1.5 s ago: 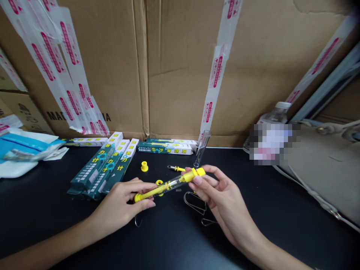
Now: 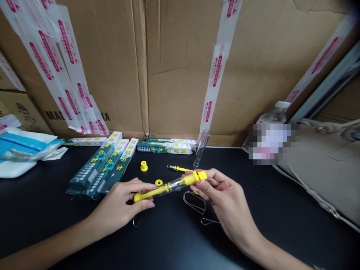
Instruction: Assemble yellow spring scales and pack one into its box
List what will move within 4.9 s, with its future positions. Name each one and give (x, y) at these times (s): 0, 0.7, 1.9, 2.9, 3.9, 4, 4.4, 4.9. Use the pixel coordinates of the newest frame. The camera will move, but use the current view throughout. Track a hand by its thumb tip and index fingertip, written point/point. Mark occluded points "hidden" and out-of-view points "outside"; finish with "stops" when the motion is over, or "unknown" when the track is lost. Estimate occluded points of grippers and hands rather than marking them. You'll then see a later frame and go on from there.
left hand: (154, 203)/(160, 190) (154, 203)/(159, 190) (154, 202)/(161, 190) (154, 202)/(160, 191) (154, 202)/(160, 194) (154, 203)/(160, 194) (155, 198)/(154, 212) (154, 202)/(160, 191)
right hand: (195, 180)/(196, 178) (194, 178)/(197, 177) (195, 177)/(194, 166) (196, 177)/(195, 169) (196, 176)/(194, 165) (196, 177)/(194, 164) (200, 172)/(195, 161) (198, 175)/(194, 163)

